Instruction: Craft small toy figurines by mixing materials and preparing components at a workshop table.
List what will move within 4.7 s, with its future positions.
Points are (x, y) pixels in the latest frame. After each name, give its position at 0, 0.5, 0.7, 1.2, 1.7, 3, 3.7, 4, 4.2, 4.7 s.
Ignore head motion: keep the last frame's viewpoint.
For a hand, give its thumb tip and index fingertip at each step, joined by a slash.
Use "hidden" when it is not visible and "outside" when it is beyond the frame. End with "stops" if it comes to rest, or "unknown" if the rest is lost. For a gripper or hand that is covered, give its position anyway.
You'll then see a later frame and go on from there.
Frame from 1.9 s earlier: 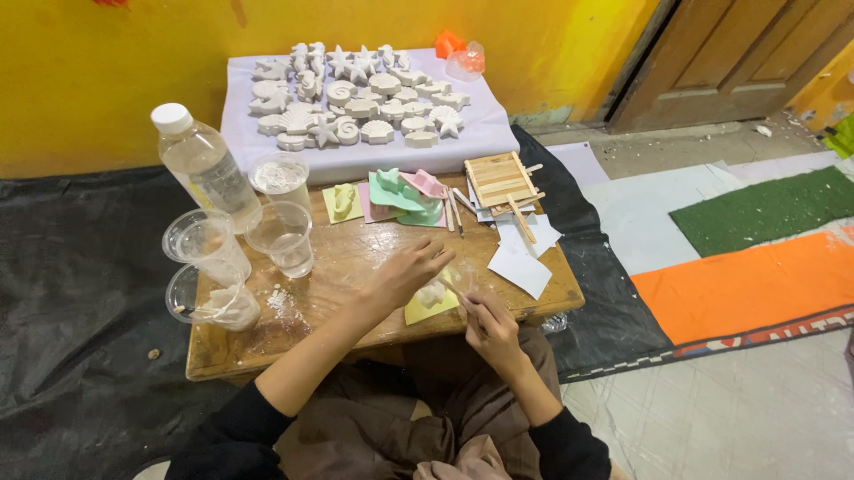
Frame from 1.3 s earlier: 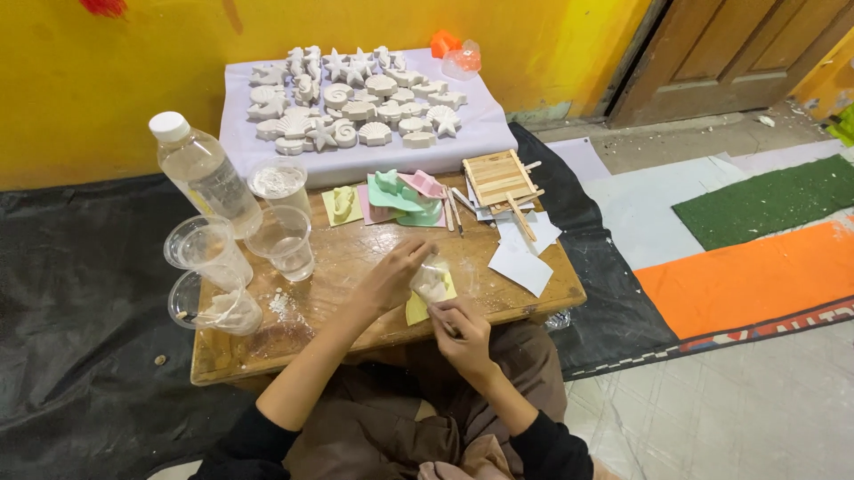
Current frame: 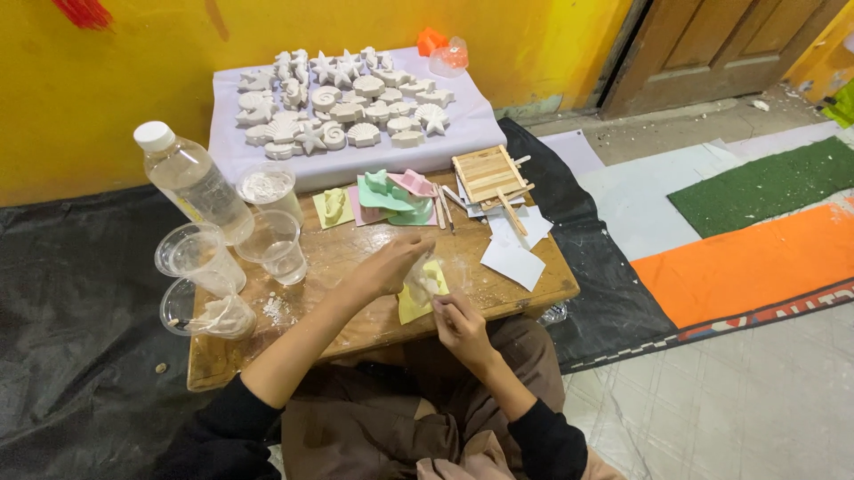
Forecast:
small clear plastic mixing cup: (419, 276) (418, 278) (417, 279) (410, 278) (407, 294) (422, 275) (418, 281) (416, 275) (404, 270) (390, 277)
wooden stirring stick: (428, 292) (433, 283) (437, 279) (430, 291) (430, 299) (447, 288) (434, 293) (436, 283) (434, 298) (444, 286)
left hand: (393, 281)/(434, 250) (397, 271)/(432, 253) (396, 269)/(433, 252) (391, 268)/(430, 250) (393, 267)/(428, 263) (386, 270)/(427, 249) (388, 269)/(429, 251) (382, 275)/(421, 249) (375, 271)/(414, 246) (387, 279)/(390, 258)
right hand: (434, 306)/(433, 310) (438, 290)/(441, 299) (441, 284)/(442, 290) (447, 301)/(448, 306) (448, 310)/(447, 314) (451, 300)/(449, 302) (444, 304)/(438, 306) (451, 296)/(444, 299) (454, 311)/(449, 314) (459, 295)/(464, 304)

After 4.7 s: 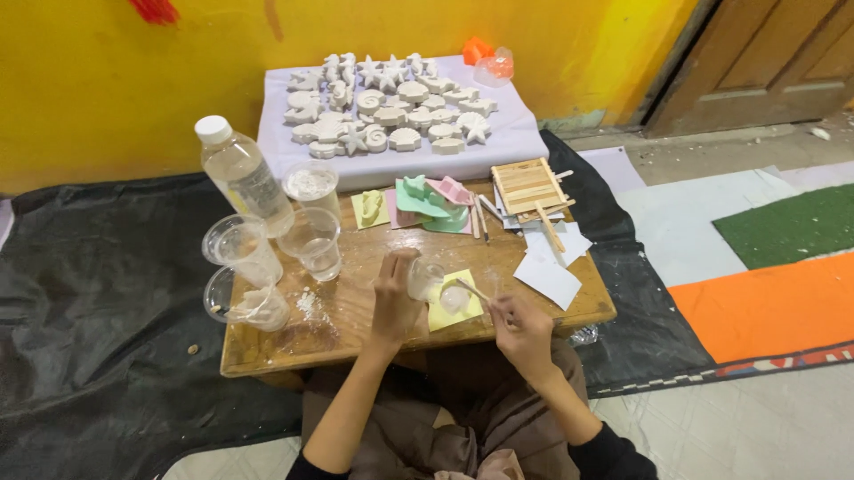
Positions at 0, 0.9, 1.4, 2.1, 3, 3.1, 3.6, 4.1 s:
small clear plastic mixing cup: (424, 277) (372, 285) (359, 296) stops
wooden stirring stick: (475, 292) (385, 270) (365, 295) stops
yellow silicone mold: (454, 300) (454, 300) (454, 300) (450, 298) (447, 305) (446, 307) (438, 305) (436, 300)
left hand: (416, 280)/(421, 259) (412, 295)/(375, 274) (397, 285)/(357, 269) (438, 308)/(422, 295) (432, 312)/(415, 303) (422, 316)/(408, 303) (425, 311)/(405, 298) (416, 313)/(405, 304)
right hand: (487, 302)/(492, 312) (409, 275)/(404, 248) (505, 278)/(507, 270) (467, 279)/(465, 262) (474, 290)/(479, 267) (475, 293)/(481, 271) (463, 297)/(470, 274) (465, 285)/(472, 259)

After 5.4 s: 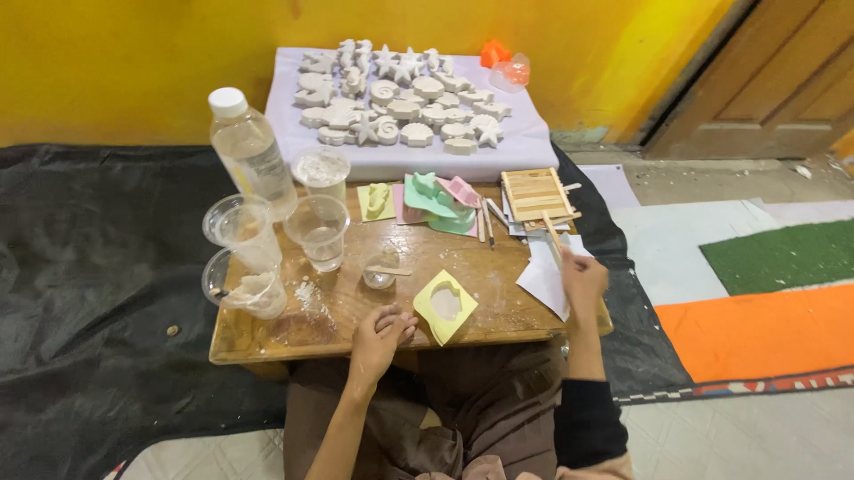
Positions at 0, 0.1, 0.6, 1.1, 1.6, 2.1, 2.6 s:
popsicle-stick hand fan: (538, 196) (537, 194) (651, 154) (516, 302) (520, 282) (491, 286) (491, 296)
left hand: (407, 314)/(399, 307) (413, 312)/(402, 303) (431, 313)/(427, 303) stops
right hand: (562, 248)/(572, 257) (553, 243)/(553, 249) (763, 206)/(745, 229) (604, 234)/(606, 248) (570, 229)/(574, 240) (558, 221)/(561, 232) (562, 222)/(559, 231)

